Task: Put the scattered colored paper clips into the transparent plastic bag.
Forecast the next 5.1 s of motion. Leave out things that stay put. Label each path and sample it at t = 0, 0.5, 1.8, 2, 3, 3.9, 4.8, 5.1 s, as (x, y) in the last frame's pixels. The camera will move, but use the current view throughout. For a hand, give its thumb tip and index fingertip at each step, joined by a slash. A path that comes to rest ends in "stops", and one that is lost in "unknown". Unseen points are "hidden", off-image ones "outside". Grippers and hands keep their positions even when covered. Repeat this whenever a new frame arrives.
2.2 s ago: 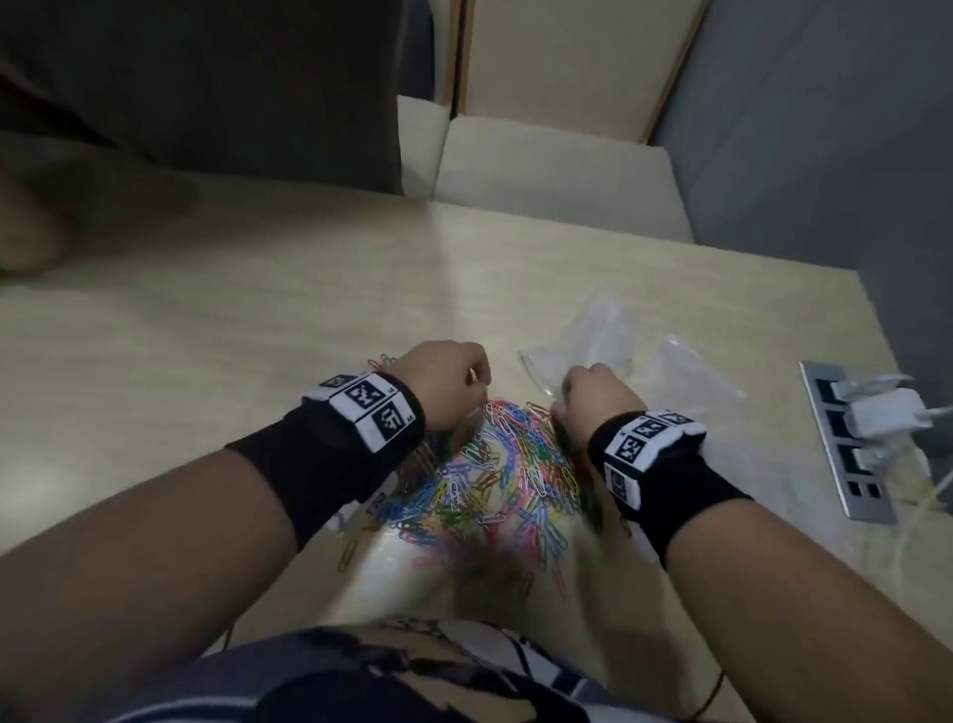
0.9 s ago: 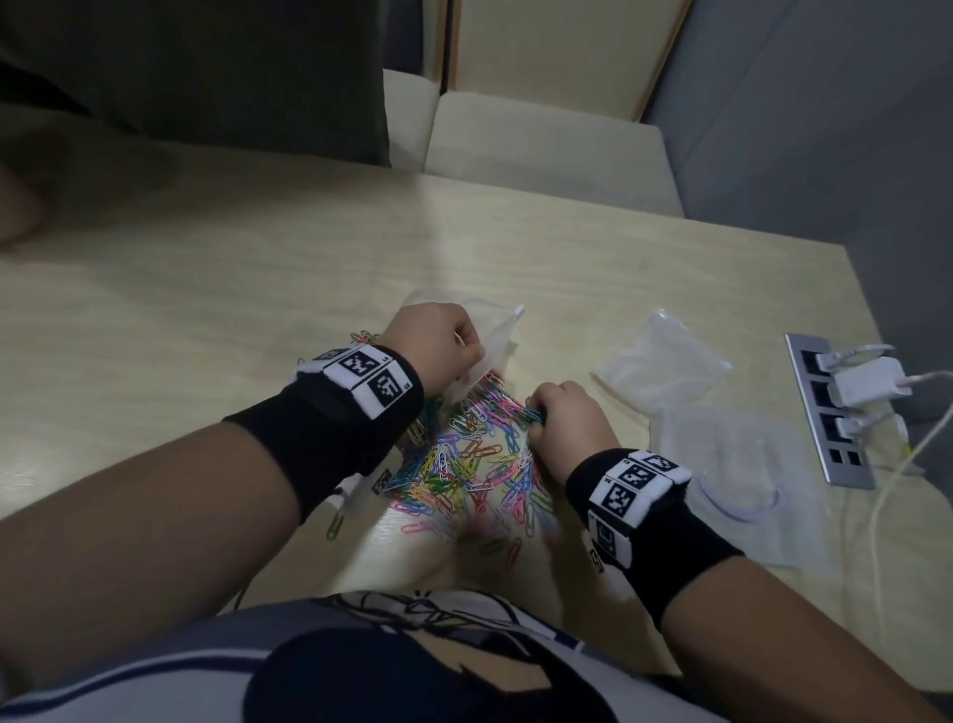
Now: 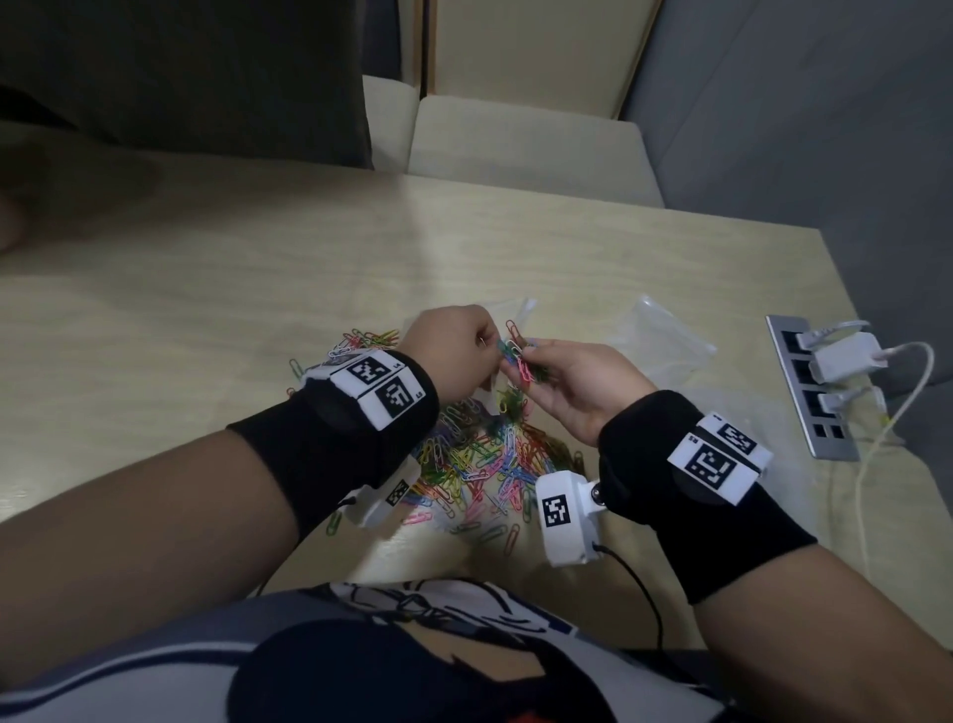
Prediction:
transparent plastic bag: (503, 334) (504, 358) (487, 348) (487, 348) (498, 363) (472, 347) (492, 354) (494, 362)
bunch of colored paper clips: hidden hidden (533, 411) (536, 361) (513, 360) hidden hidden hidden
bunch of colored paper clips: hidden hidden hidden hidden hidden (486, 419) (521, 342) (509, 358)
left hand: (494, 342)/(497, 352) (484, 348)/(488, 356) (470, 331)/(471, 344) (472, 332)/(471, 346) (482, 344)/(480, 360) (458, 314)/(452, 328) (486, 327)/(477, 344) (491, 330)/(485, 348)
right hand: (521, 352)/(505, 344) (522, 365)/(505, 349) (523, 420)/(523, 411) (526, 373)/(528, 362) (520, 369)/(508, 360) (471, 439)/(484, 396) (526, 338)/(529, 336) (514, 358)/(512, 359)

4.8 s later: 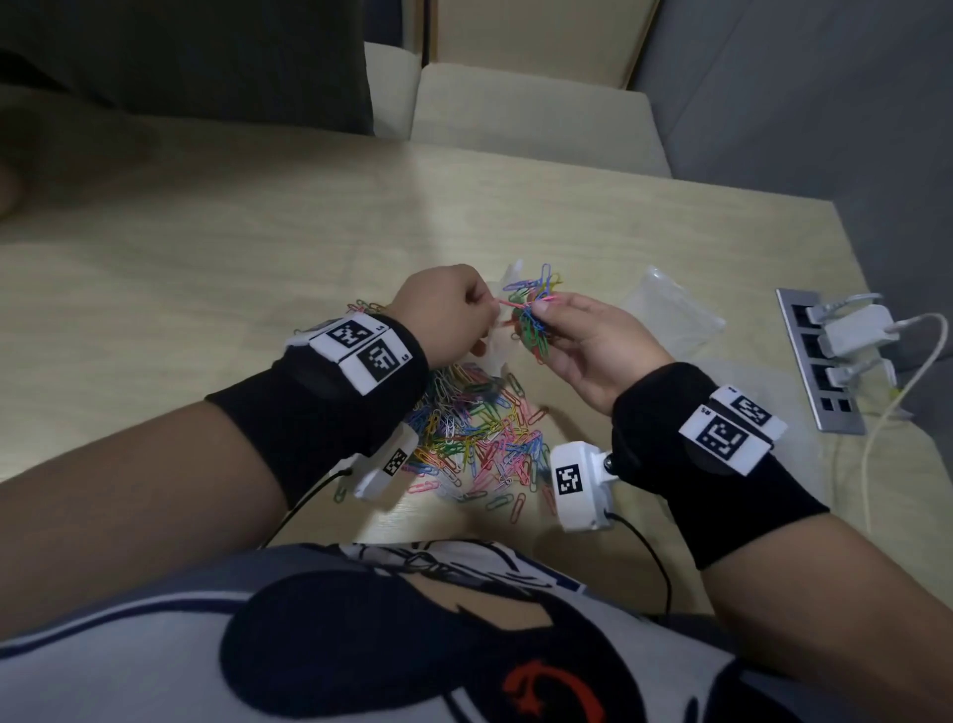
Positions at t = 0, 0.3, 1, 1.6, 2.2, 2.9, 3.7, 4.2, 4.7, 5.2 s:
transparent plastic bag: (500, 322) (502, 330) (501, 329) (482, 311) (484, 316) (490, 318) (487, 322) (462, 291) (466, 294) (478, 309)
bunch of colored paper clips: (530, 309) (517, 325) hidden hidden hidden hidden hidden hidden hidden hidden
bunch of colored paper clips: hidden hidden hidden hidden (492, 406) (532, 316) (493, 335) hidden hidden hidden
bunch of colored paper clips: hidden hidden hidden hidden hidden hidden hidden hidden (484, 390) (541, 303)
left hand: (494, 294)/(484, 312) (499, 297)/(493, 316) (489, 299)/(487, 318) (466, 282)/(465, 295) (468, 288)/(468, 303) (477, 289)/(475, 306) (470, 291)/(471, 305) (438, 249)/(438, 262) (443, 257)/(445, 269) (460, 274)/(462, 289)
right hand: (535, 305)/(538, 302) (522, 327)/(521, 326) (534, 327)/(537, 316) (508, 502)/(541, 437) (487, 425)/(493, 388) (524, 306)/(530, 295) (506, 322)/(495, 322) (500, 384)/(525, 367) (497, 395)/(486, 382) (519, 320)/(523, 304)

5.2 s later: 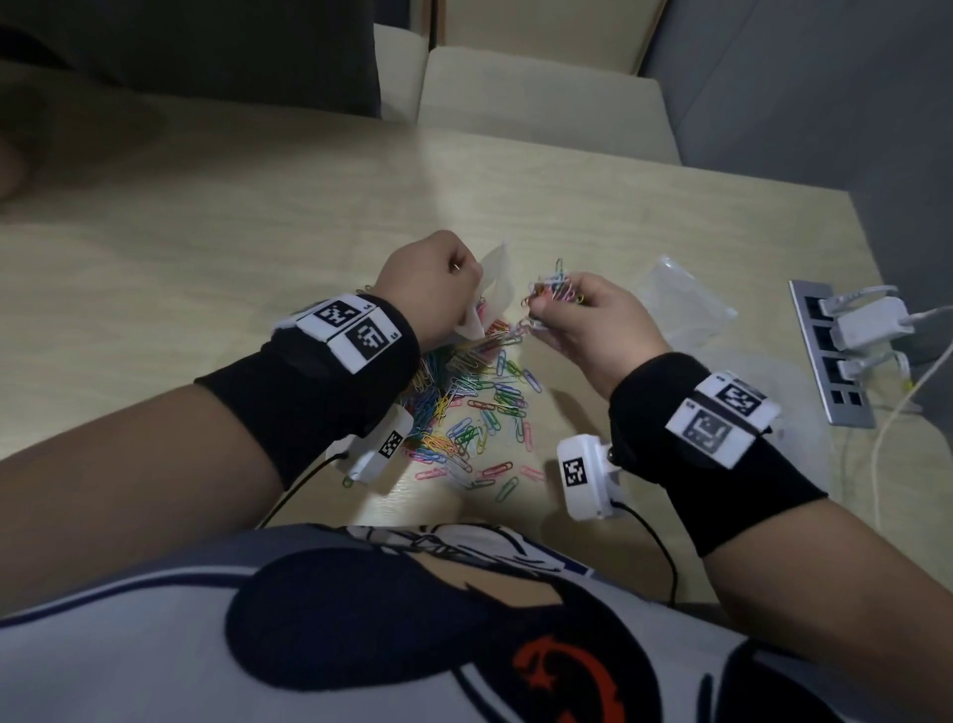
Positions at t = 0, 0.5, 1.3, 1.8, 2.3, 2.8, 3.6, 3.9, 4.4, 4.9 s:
transparent plastic bag: (490, 295) (500, 302) (479, 295) (474, 287) (475, 288) (442, 259) (462, 270) (478, 281) (491, 295) (488, 296)
bunch of colored paper clips: (554, 291) (511, 304) (492, 294) hidden hidden hidden hidden hidden hidden hidden
bunch of colored paper clips: hidden hidden hidden hidden hidden hidden (516, 332) (519, 267) (499, 286) (498, 297)
left hand: (472, 260)/(474, 275) (481, 267)/(484, 280) (459, 253)/(462, 266) (452, 251)/(456, 264) (455, 252)/(458, 264) (416, 202)/(422, 215) (448, 228)/(449, 241) (467, 247)/(466, 260) (478, 256)/(479, 269) (474, 252)/(475, 267)
right hand: (532, 307)/(536, 291) (511, 295)/(509, 290) (511, 279)/(477, 261) (497, 244)/(501, 235) (501, 242)/(494, 263) (429, 382)/(459, 322) (506, 328)/(509, 314) (523, 258)/(528, 238) (502, 263)/(499, 258) (507, 272)/(501, 269)

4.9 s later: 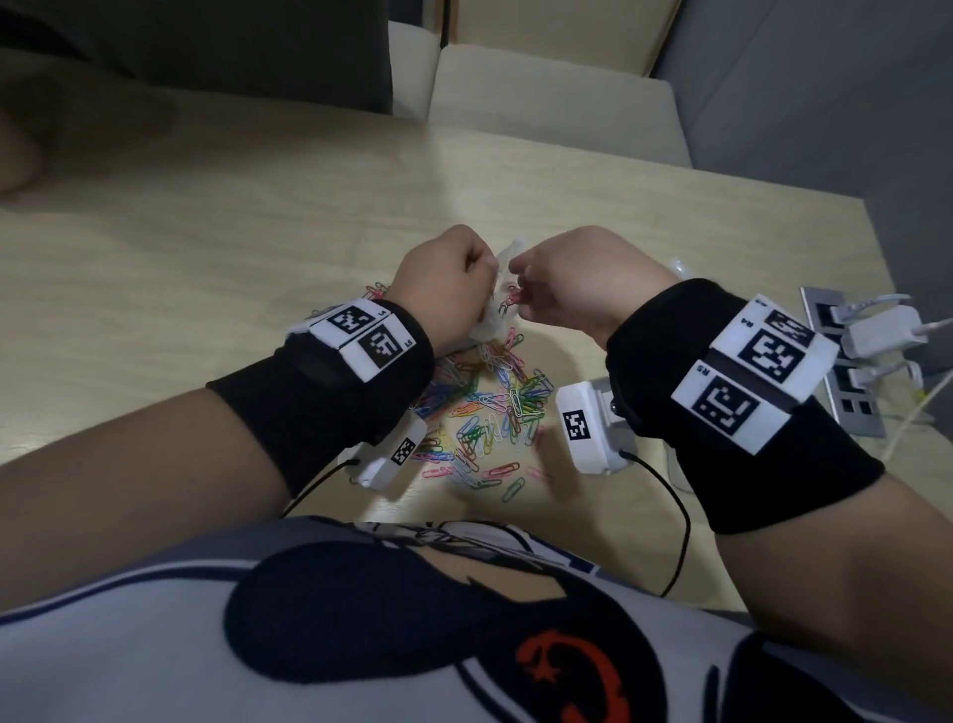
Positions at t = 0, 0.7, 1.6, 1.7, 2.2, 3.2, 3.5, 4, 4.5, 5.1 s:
transparent plastic bag: (500, 295) (497, 286) (472, 265) (469, 261) (488, 273) (505, 304) (494, 290) (473, 281) (465, 281) (474, 287)
left hand: (487, 251)/(488, 266) (482, 246)/(483, 260) (448, 208)/(451, 221) (443, 203)/(448, 217) (472, 225)/(475, 240) (495, 257)/(497, 271) (471, 233)/(475, 247) (448, 222)/(450, 235) (439, 219)/(445, 232) (453, 226)/(455, 237)
right hand: (520, 271)/(514, 269) (524, 267)/(522, 236) (533, 353)/(528, 333) (492, 361)/(508, 333) (515, 383)/(502, 378) (526, 284)/(506, 267) (548, 291)/(540, 277) (545, 357)/(528, 346) (515, 384)/(483, 375) (489, 428)/(514, 382)

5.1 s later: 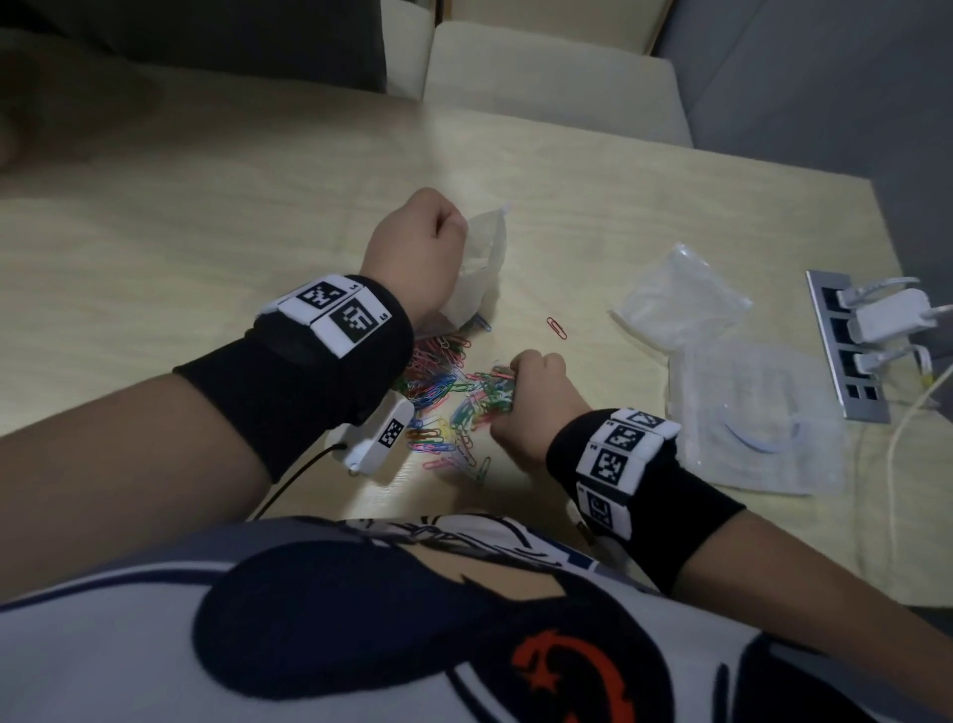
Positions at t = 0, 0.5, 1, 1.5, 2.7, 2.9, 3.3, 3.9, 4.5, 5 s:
transparent plastic bag: (475, 273) (480, 271) (494, 286) (496, 293) (435, 226) (421, 231) (457, 259) (476, 292) (469, 269) (453, 267)
bunch of colored paper clips: (499, 391) (496, 365) (534, 293) (511, 287) hidden hidden hidden hidden hidden hidden
bunch of colored paper clips: hidden hidden hidden hidden hidden (435, 374) (505, 358) (485, 273) hidden hidden
left hand: (453, 209)/(454, 221) (456, 210)/(460, 225) (479, 240)/(475, 260) (483, 239)/(482, 258) (396, 157)/(401, 170) (385, 165)/(388, 179) (439, 215)/(437, 230) (467, 239)/(466, 259) (442, 220)/(443, 239) (424, 214)/(428, 232)
right hand: (491, 418)/(516, 372) (498, 379)/(495, 366) (528, 296)/(534, 285) (510, 273)/(510, 268) (440, 367)/(436, 323) (442, 390)/(423, 354) (503, 360)/(493, 361) (484, 268)/(480, 259) (535, 295)/(531, 300) (466, 381)/(496, 338)

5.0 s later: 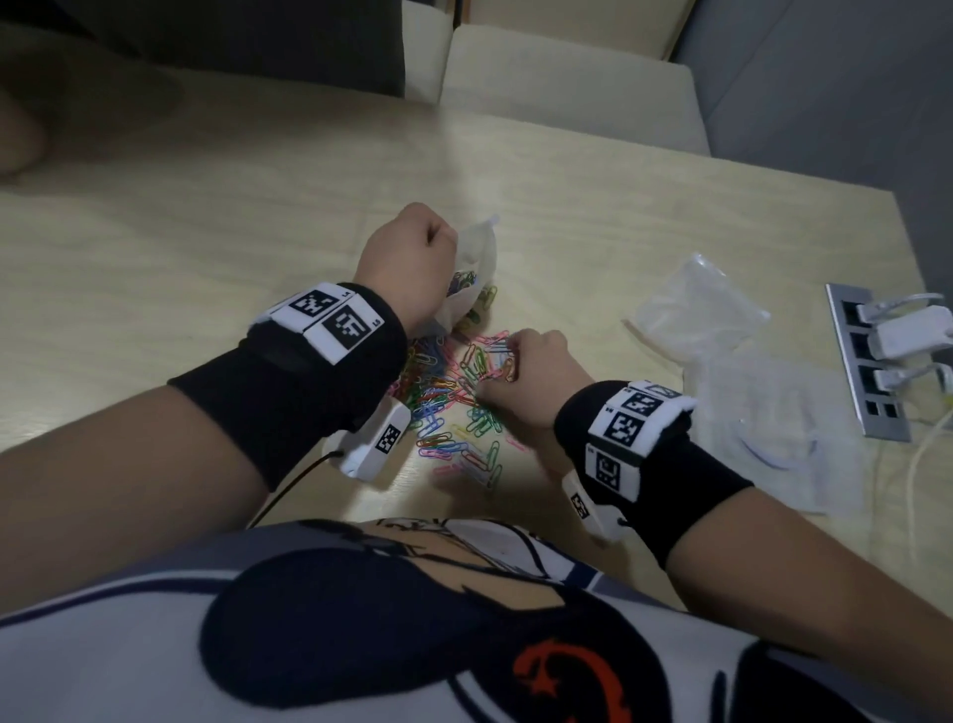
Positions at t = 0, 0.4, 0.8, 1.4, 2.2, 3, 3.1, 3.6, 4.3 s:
transparent plastic bag: (469, 274) (478, 276) (480, 279) (475, 285) (401, 223) (479, 266) (496, 276) (548, 327) (464, 295)
bunch of colored paper clips: (494, 367) (479, 376) (522, 315) (485, 284) hidden hidden hidden hidden hidden
bunch of colored paper clips: hidden hidden hidden hidden (431, 329) (528, 327) (548, 300) (566, 310) hidden
left hand: (443, 220)/(445, 238) (455, 231)/(454, 250) (458, 231)/(457, 249) (459, 229)/(461, 248) (355, 161)/(361, 175) (464, 217)/(465, 235) (479, 228)/(480, 247) (543, 265)/(541, 285) (454, 209)/(455, 233)
right hand: (479, 388)/(509, 345) (502, 385)/(482, 372) (512, 337)/(514, 324) (493, 274)/(483, 258) (420, 352)/(444, 282) (525, 331)/(524, 322) (543, 307)/(548, 298) (578, 301)/(575, 300) (554, 296)/(544, 313)

